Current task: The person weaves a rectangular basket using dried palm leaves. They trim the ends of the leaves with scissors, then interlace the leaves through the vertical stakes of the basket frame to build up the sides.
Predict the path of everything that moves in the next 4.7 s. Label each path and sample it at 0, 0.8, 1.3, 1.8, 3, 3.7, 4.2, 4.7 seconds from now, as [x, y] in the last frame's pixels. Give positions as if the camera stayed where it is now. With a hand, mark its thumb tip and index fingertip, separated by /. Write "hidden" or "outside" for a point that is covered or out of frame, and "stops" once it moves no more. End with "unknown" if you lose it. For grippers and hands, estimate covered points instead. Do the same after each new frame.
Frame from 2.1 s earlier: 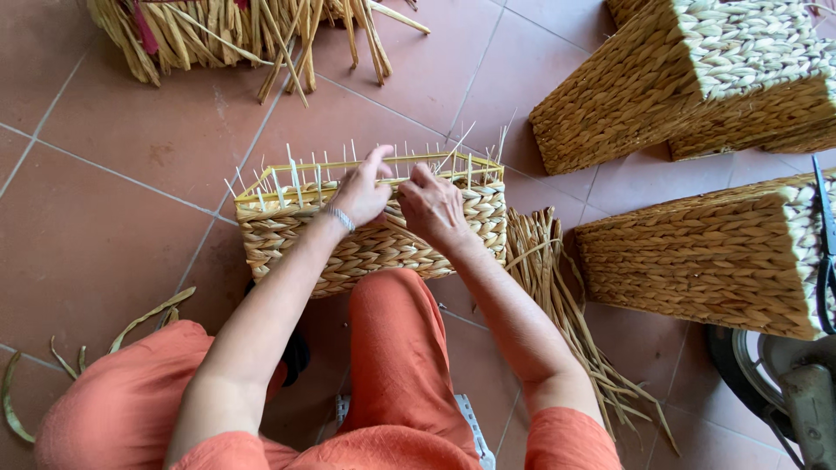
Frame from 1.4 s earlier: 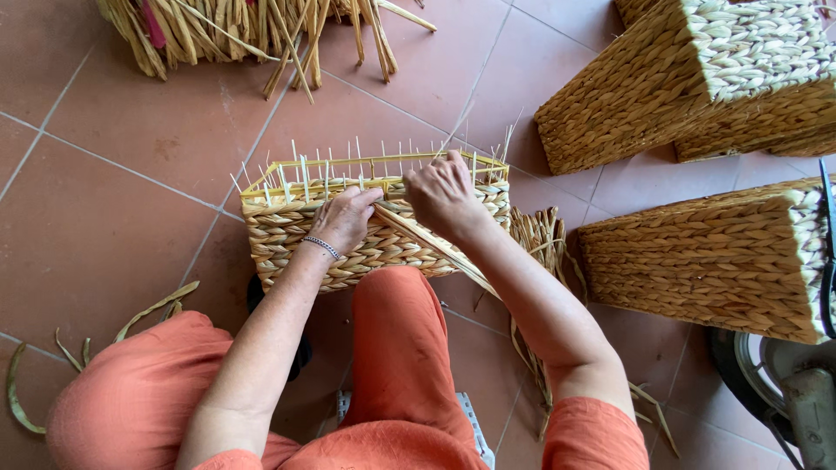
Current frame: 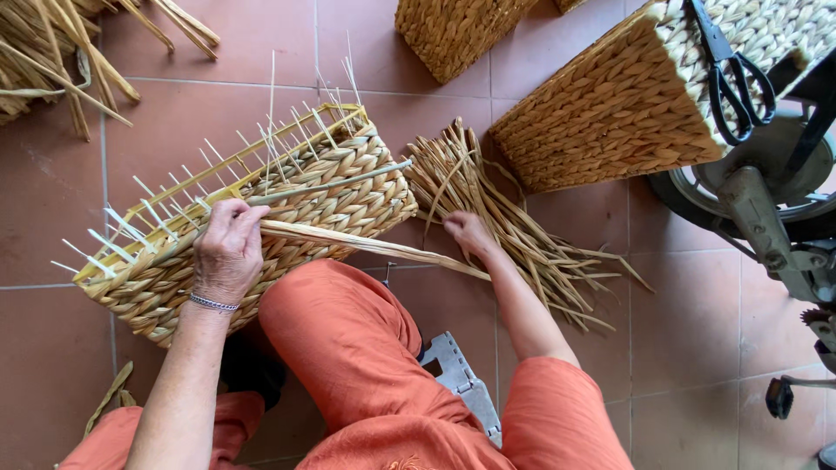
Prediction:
unfinished woven basket with yellow frame: [255, 225] [253, 226] [253, 243] [254, 240] [257, 236] [264, 244] [259, 241] [259, 234]
wide pale dried leaf strand: [372, 245] [378, 249] [355, 277] [337, 266] [400, 127] [371, 216] [325, 214] [394, 162]
thin greenish dried leaf strand: [333, 183] [332, 189] [210, 252] [262, 209] [322, 180] [292, 219] [315, 224] [310, 258]
long cream dried leaf strand: hidden [446, 164] [407, 206] [407, 161] [432, 161] [429, 150] [387, 152] [358, 228]
left hand: [256, 218]/[264, 208] [256, 221]/[262, 209] [258, 240]/[260, 233] [258, 238]/[258, 234] [291, 221]/[286, 193] [299, 209]/[283, 191] [279, 216]/[271, 213] [275, 182]/[264, 176]
right hand: [444, 223]/[443, 219] [442, 172]/[453, 158] [302, 204]/[288, 189] [267, 209]/[274, 201] [289, 191]/[286, 185] [297, 165]/[302, 169] [285, 196]/[304, 176] [306, 187]/[320, 174]

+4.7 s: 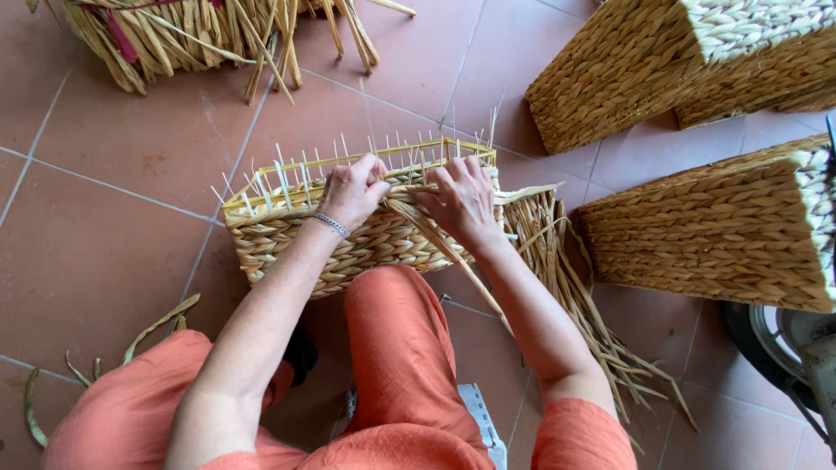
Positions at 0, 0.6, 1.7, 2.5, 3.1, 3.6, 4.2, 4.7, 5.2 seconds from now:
wide pale dried leaf strand: [503, 197] [509, 197] [529, 212] [517, 231] [456, 224] [458, 229] [530, 228] [535, 228] hidden
thin greenish dried leaf strand: [451, 255] [399, 193] [373, 120] [409, 114] stops
long cream dried leaf strand: [444, 245] [535, 228] [529, 261] [462, 290] [580, 195] [537, 159] [512, 191] [524, 248] [532, 212]
left hand: [388, 183]/[382, 174] [389, 188]/[389, 184] [385, 179]/[383, 177] [382, 185]/[351, 157] [392, 194]/[407, 183] [419, 199]/[411, 193] [403, 201]/[397, 201] [409, 170]/[401, 164] [410, 173]/[411, 166]
right hand: [419, 195]/[434, 187] [412, 171]/[413, 165] [419, 206]/[425, 189] [412, 222]/[406, 204] [451, 197]/[461, 192] [430, 167]/[440, 158] [414, 195]/[433, 181] [427, 196]/[439, 196] [455, 216]/[467, 205]

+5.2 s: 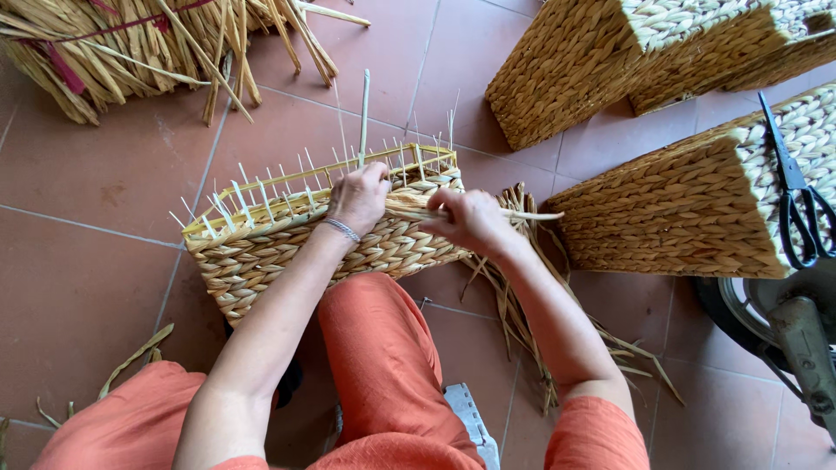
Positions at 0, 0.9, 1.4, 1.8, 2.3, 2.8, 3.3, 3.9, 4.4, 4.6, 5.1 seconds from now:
long cream dried leaf strand: [503, 213] [489, 181] [490, 209] [531, 220] [507, 173] [510, 164] [499, 211] [556, 188] [554, 170] [557, 151] [540, 181]
left hand: [383, 183]/[383, 176] [390, 202]/[388, 202] [393, 179]/[387, 155] [396, 182]/[401, 167] [396, 185]/[391, 173] [407, 193]/[401, 187] [405, 172]/[394, 144] [415, 200]/[427, 169] [419, 184]/[419, 182] [419, 189]/[416, 188] [418, 166]/[414, 144]
right hand: [428, 222]/[439, 211] [400, 192]/[422, 183] [416, 196]/[427, 189] [434, 209]/[444, 202] [424, 161]/[432, 162] [412, 175]/[432, 164] [435, 197]/[447, 173] [454, 173]/[467, 166] [434, 180]/[455, 166] [427, 168]/[455, 168] [448, 184]/[467, 191]

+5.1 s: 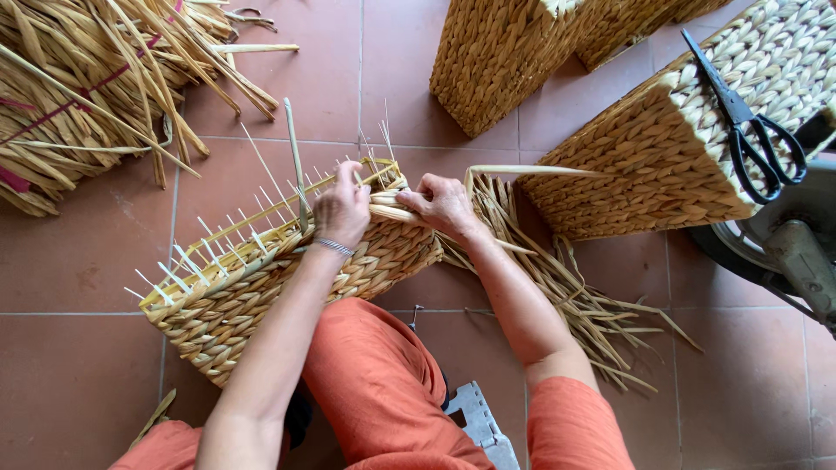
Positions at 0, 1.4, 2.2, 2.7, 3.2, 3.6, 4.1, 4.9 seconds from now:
long cream dried leaf strand: [490, 170] [482, 262] [498, 267] [431, 248] [448, 281] [450, 269] [437, 261] [432, 282]
left hand: [367, 186]/[356, 166] [385, 242]/[380, 222] [388, 226]/[397, 211] [386, 236]/[403, 211] [412, 239]/[401, 214] [401, 229]/[395, 221] [398, 228]/[396, 220] [402, 241]/[399, 237]
right hand: [401, 196]/[423, 197] [423, 241]/[432, 255] [422, 282]/[432, 256] [439, 256]/[444, 249] [424, 199]/[432, 198] [443, 222]/[451, 221] [411, 222]/[431, 223] [452, 311]/[461, 296]

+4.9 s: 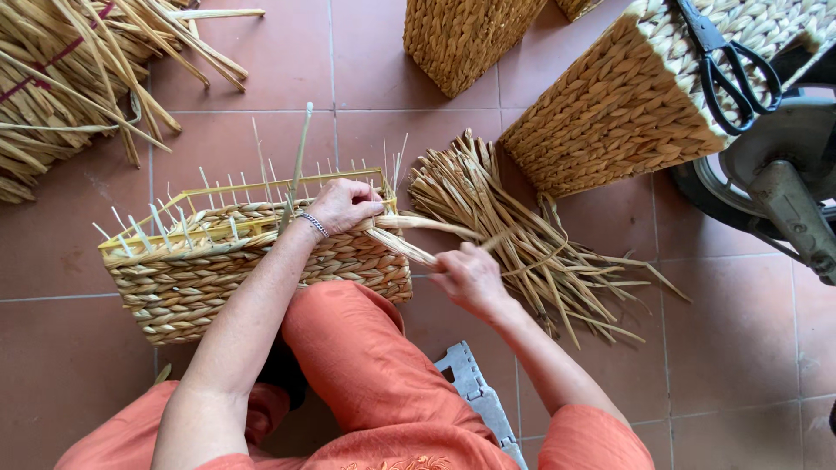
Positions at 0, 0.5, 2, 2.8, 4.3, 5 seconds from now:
long tan dried leaf strand: hidden [491, 180] [381, 225] [474, 193] [456, 229] [459, 216]
left hand: [379, 209]/[377, 206] [384, 220]/[388, 207] [393, 213]/[385, 202] [385, 213]/[390, 198] [389, 211]/[383, 170] [406, 216]/[407, 216]
right hand: [432, 276]/[440, 260] [428, 244]/[432, 235] [399, 211]/[400, 212] [482, 187]/[478, 188] [428, 224]/[431, 219] [417, 239]/[417, 235]

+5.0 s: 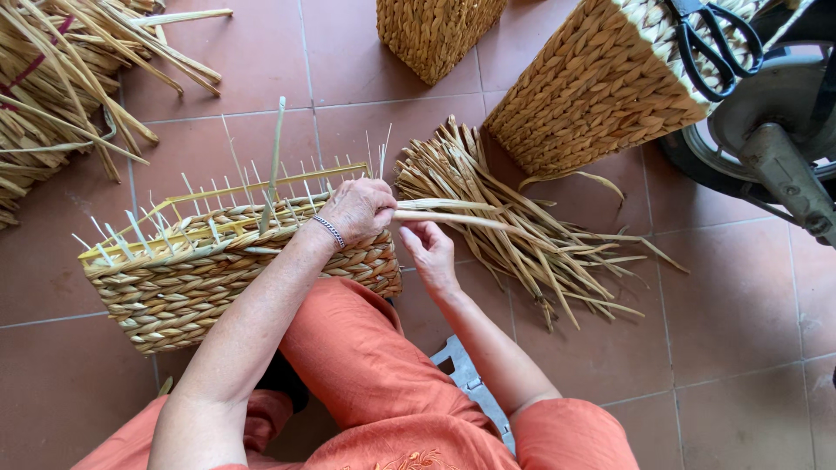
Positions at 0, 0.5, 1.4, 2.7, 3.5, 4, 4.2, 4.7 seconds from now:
unfinished woven basket with yellow frame: [240, 261] [244, 261] [244, 259] [293, 312] [278, 350] [264, 365] [266, 363] [284, 341]
long tan dried leaf strand: [444, 205] [446, 204] [413, 271] [297, 441] outside outside outside outside
left hand: [390, 209]/[392, 209] [393, 203]/[386, 203] [381, 191]/[371, 203] [165, 309]/[160, 298] [175, 333]/[169, 336] [198, 351]/[187, 340] [189, 370]/[171, 367] [193, 324]/[181, 325]
right hand: [404, 231]/[403, 227] [398, 211]/[399, 219] [404, 194]/[399, 200] [368, 312]/[397, 273] [259, 330]/[276, 314] [196, 331]/[205, 324] [218, 332]/[227, 310] [233, 343]/[258, 334]

